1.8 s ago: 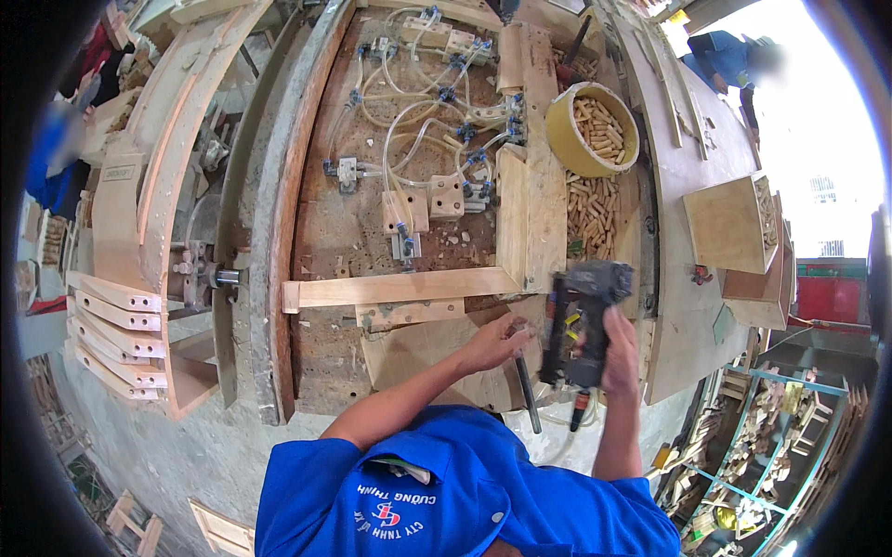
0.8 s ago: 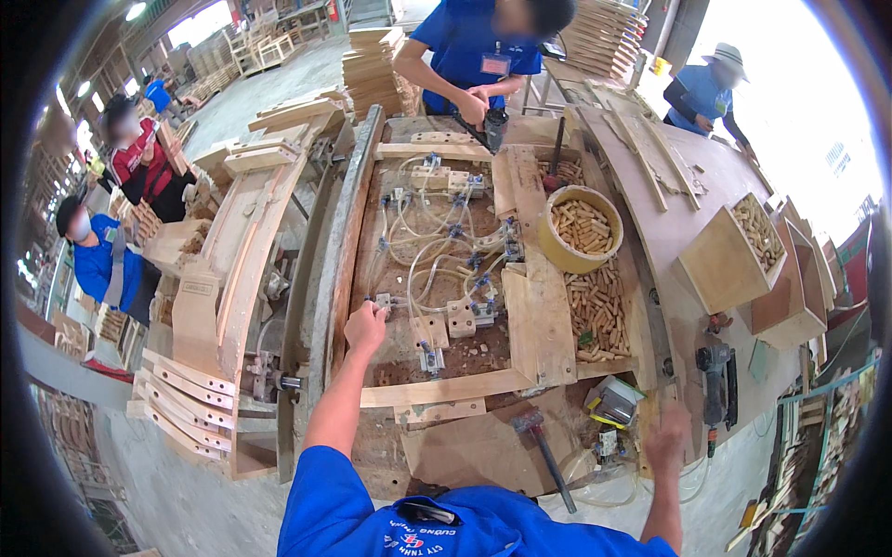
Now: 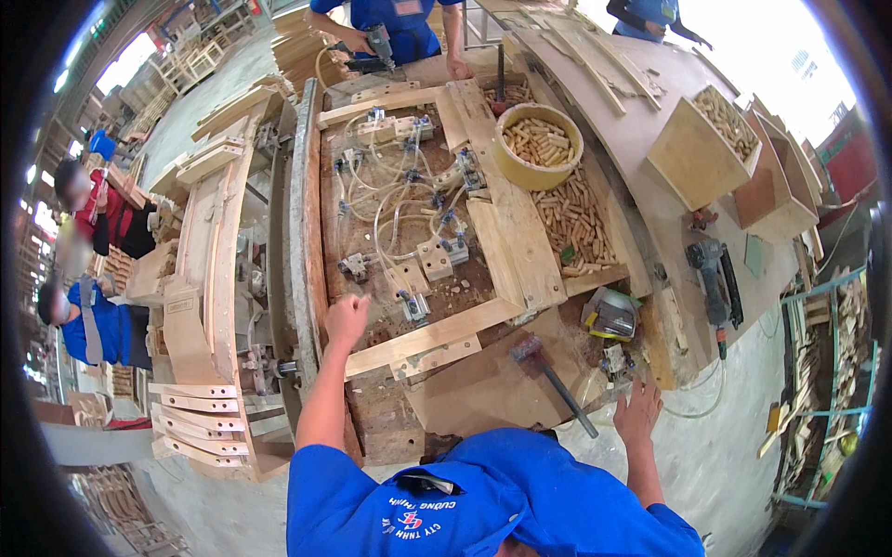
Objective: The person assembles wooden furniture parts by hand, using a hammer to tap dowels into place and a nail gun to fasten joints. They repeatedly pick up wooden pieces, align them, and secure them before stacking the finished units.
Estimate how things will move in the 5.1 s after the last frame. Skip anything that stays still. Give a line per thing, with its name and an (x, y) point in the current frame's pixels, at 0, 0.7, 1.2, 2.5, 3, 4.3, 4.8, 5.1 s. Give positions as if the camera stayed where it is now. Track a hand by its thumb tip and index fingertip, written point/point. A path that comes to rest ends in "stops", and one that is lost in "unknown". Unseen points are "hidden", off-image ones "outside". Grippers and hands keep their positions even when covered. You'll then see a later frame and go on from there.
L-shaped wooden assembly: (467, 324) (461, 319) (557, 251) (589, 88) (600, 92) hidden hidden hidden
long mitered wooden rail: hidden hidden hidden hidden hidden (220, 457) (401, 413) (434, 402)
short mitered wooden rail: hidden hidden hidden hidden hidden (226, 471) (402, 436) (452, 408)
left hand: (370, 295)/(361, 307) (415, 316)/(399, 330) (498, 283)/(503, 321) (337, 411)/(336, 411) (213, 460)/(201, 438) (226, 475)/(214, 452) (398, 456)/(384, 428) (461, 413)/(454, 389)
right hand: (623, 399)/(637, 374) (605, 371)/(616, 348) (485, 377)/(483, 339) (611, 134)/(613, 126) (608, 274)/(612, 255) (534, 372)/(539, 357) (550, 373)/(557, 358) (569, 348)/(573, 337)

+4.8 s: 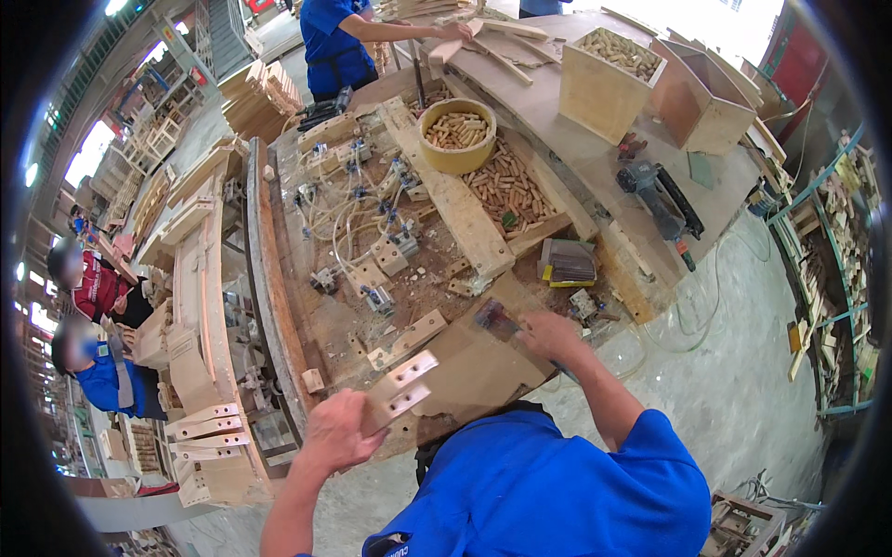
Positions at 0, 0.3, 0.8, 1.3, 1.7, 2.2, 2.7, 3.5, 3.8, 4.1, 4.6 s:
long mitered wooden rail: (376, 390) (415, 384) (409, 394) (411, 396) (435, 376) (433, 375) (431, 376) (406, 402) stops
short mitered wooden rail: (382, 412) (434, 386) (423, 405) (423, 405) (438, 389) (441, 385) (440, 386) (418, 406) stops
small wooden dowel: hidden hidden hidden hidden hidden hidden hidden hidden hidden (482, 318) (454, 343)
left hand: (383, 432)/(363, 406) (443, 390)/(431, 368) (434, 405)/(422, 381) (443, 399)/(423, 377) (438, 397)/(419, 378) (437, 396)/(420, 387) (430, 396)/(421, 383) (441, 396)/(424, 371) (434, 386)/(418, 366) (439, 391)/(421, 373) (440, 392)/(421, 371)
right hand: (520, 333)/(524, 318) (530, 304)/(533, 294) (516, 214)/(521, 210) (531, 240)/(536, 237) (489, 347)/(470, 332) (690, 111)/(684, 80) (516, 191)/(522, 174) (497, 199)/(498, 194) (490, 219)/(493, 215) (486, 315)/(484, 311) (457, 346)/(459, 342)

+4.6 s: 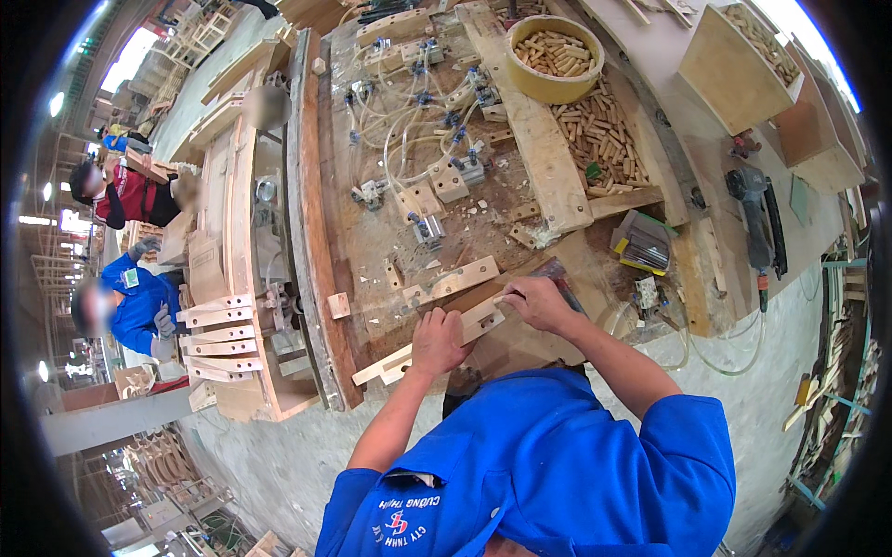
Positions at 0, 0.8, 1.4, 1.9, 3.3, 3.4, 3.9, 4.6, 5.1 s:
red-headed mallet: (566, 290) (566, 290) (566, 290) (566, 290) (568, 300) (572, 308) (599, 351) (603, 352) (570, 360)
small wooden dowel: (502, 297) hidden hidden (508, 308) (518, 310) (528, 315) (517, 308) hidden hidden
small wooden dowel: hidden hidden (572, 50) (566, 80) (521, 305) (532, 308) (522, 301) hidden hidden
right hand: (504, 301)/(507, 296) (498, 282)/(507, 281) (579, 57)/(579, 55) (571, 88)/(574, 87) (553, 299)/(560, 287) (566, 308)/(575, 290) (600, 313)/(578, 327) (602, 315)/(581, 325) (566, 329)/(555, 334)

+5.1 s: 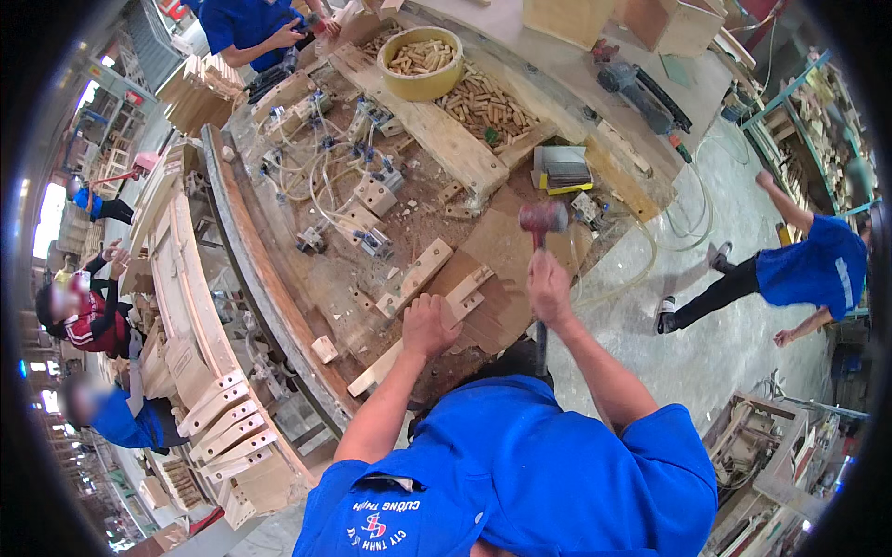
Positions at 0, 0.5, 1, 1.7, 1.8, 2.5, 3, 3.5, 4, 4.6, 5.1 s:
red-headed mallet: (541, 265) (534, 299) (536, 242) (476, 372) stops
long mitered wooden rail: (422, 331) (425, 329) (406, 298) (358, 300) (356, 301) (294, 343) (302, 364) (311, 390) (332, 386) (336, 370) (334, 308)
short mitered wooden rail: (438, 333) (446, 325) (429, 295) (423, 262) (421, 250) (351, 225) (369, 248) (380, 266) (388, 270) (416, 254) (478, 196)
left hand: (461, 323)/(443, 303) (460, 327)/(440, 303) (444, 307)/(418, 289) (370, 288)/(344, 267) (367, 283)/(338, 259) (333, 311)/(270, 250) (342, 346)/(283, 271) (355, 363)/(286, 286) (370, 358)/(309, 286) (379, 340)/(317, 269) (386, 292)/(330, 238)
right hand: (529, 264)/(524, 278) (510, 291)/(514, 292) (512, 244)/(522, 233) (417, 285)/(409, 234) (416, 273)/(408, 213) (360, 275)/(338, 187) (396, 290)/(354, 217) (414, 307)/(373, 237) (420, 302)/(383, 242) (428, 286)/(387, 226) (453, 225)/(437, 152)

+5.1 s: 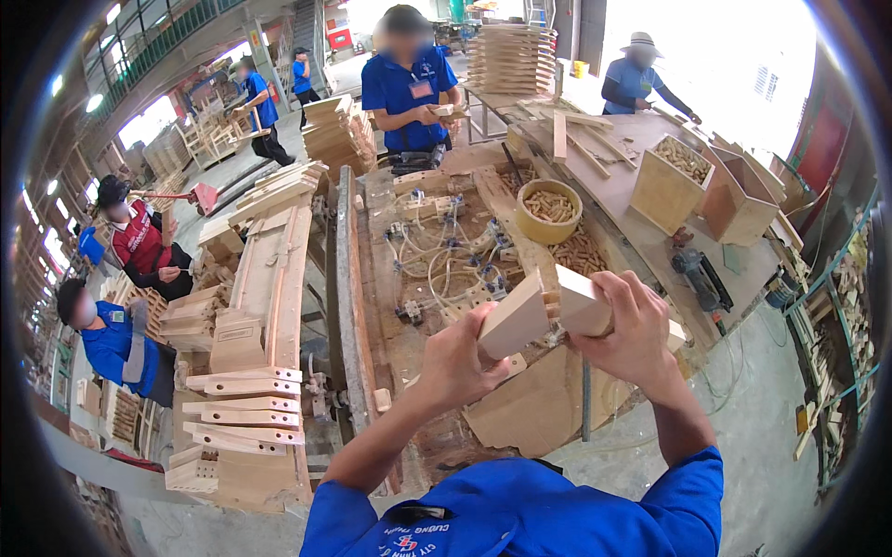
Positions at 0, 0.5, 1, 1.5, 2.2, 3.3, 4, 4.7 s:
red-headed mallet: (587, 390) (587, 390) (587, 390) (587, 390) (590, 356) (676, 356) (681, 369) (597, 409)
long mitered wooden rail: (467, 355) (493, 339) (471, 340) (485, 410) (479, 414) (456, 419) (465, 415) (465, 411)
short mitered wooden rail: (606, 311) (620, 298) (584, 298) (605, 428) (563, 377) (509, 395) (527, 377) (540, 374)
left hand: (508, 360)/(492, 306) (487, 374)/(480, 322) (472, 372)/(463, 323) (500, 424)/(504, 393) (477, 423)/(478, 412) (466, 425)/(465, 412) (470, 422)/(471, 409) (472, 420)/(473, 407)
right hand: (581, 326)/(598, 278) (593, 318)/(626, 281) (568, 329)/(597, 287) (566, 403)/(568, 396) (579, 382)/(581, 386) (635, 380)/(625, 384) (653, 380)/(641, 381) (587, 402)/(581, 412)

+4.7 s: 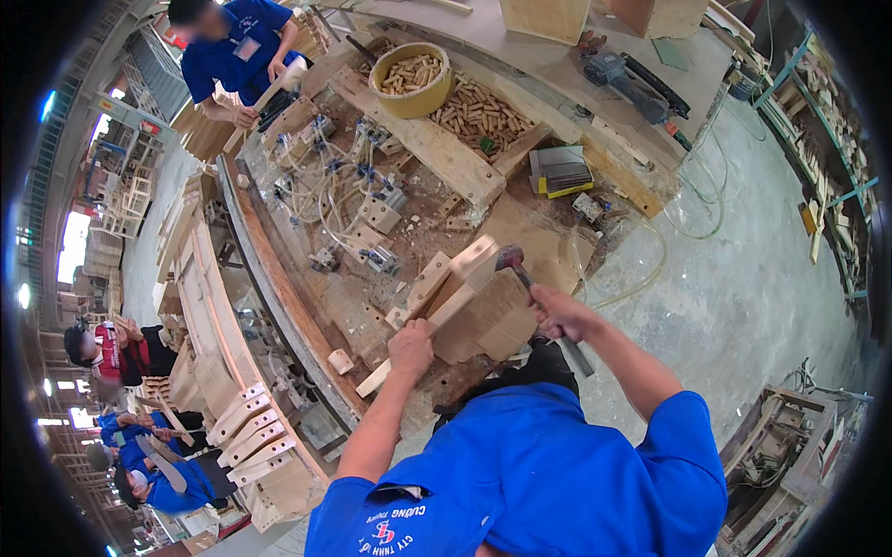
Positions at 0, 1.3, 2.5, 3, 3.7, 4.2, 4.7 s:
red-headed mallet: (538, 302) (537, 298) (549, 248) (522, 239) stops
long mitered wooden rail: (420, 334) (423, 333) (406, 266) (414, 280) (404, 279) stops
short mitered wooden rail: (478, 262) (480, 266) (421, 178) stops
left hand: (431, 340)/(425, 327) (433, 340)/(425, 327) (415, 273)/(404, 256) (373, 342)/(368, 318) (369, 313)/(359, 294) (332, 262)/(328, 259) (346, 284)/(338, 278)
right hand: (540, 279)/(538, 291) (542, 281)/(541, 299) (553, 248)/(561, 255) (530, 248)/(544, 242) (621, 208)/(623, 215) (623, 210)/(621, 219) (609, 204)/(623, 212)

